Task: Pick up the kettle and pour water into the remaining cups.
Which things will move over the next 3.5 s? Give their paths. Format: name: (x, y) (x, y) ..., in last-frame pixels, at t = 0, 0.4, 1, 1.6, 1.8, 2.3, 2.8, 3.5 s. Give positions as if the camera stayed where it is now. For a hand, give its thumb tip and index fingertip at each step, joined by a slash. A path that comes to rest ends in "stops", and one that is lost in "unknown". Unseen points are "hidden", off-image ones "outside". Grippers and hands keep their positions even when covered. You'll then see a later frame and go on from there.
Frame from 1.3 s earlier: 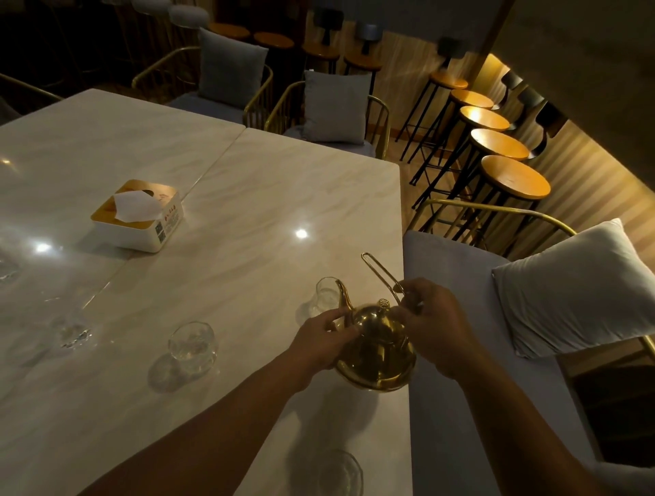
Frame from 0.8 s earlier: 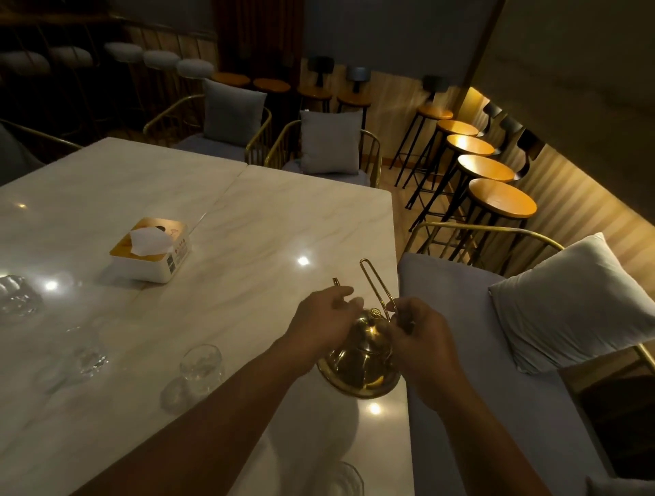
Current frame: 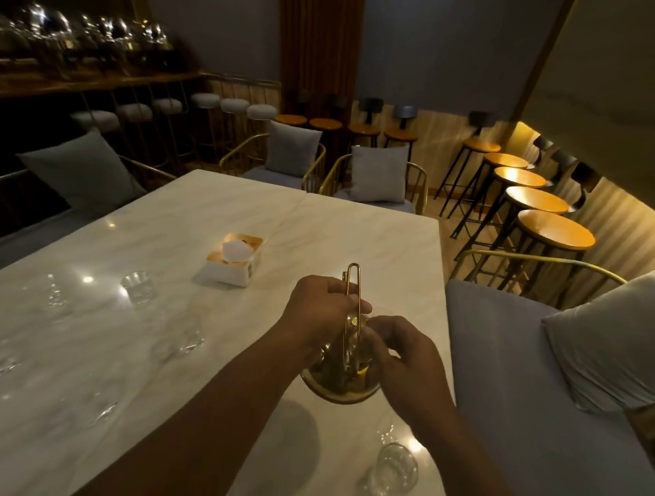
gold metal kettle: (343, 361) (152, 401) outside outside outside outside outside outside
left hand: (353, 301)/(367, 301) (179, 318)/(193, 315) outside outside outside outside outside outside
right hand: (365, 331)/(364, 329) (218, 398)/(255, 349) outside outside outside outside outside outside

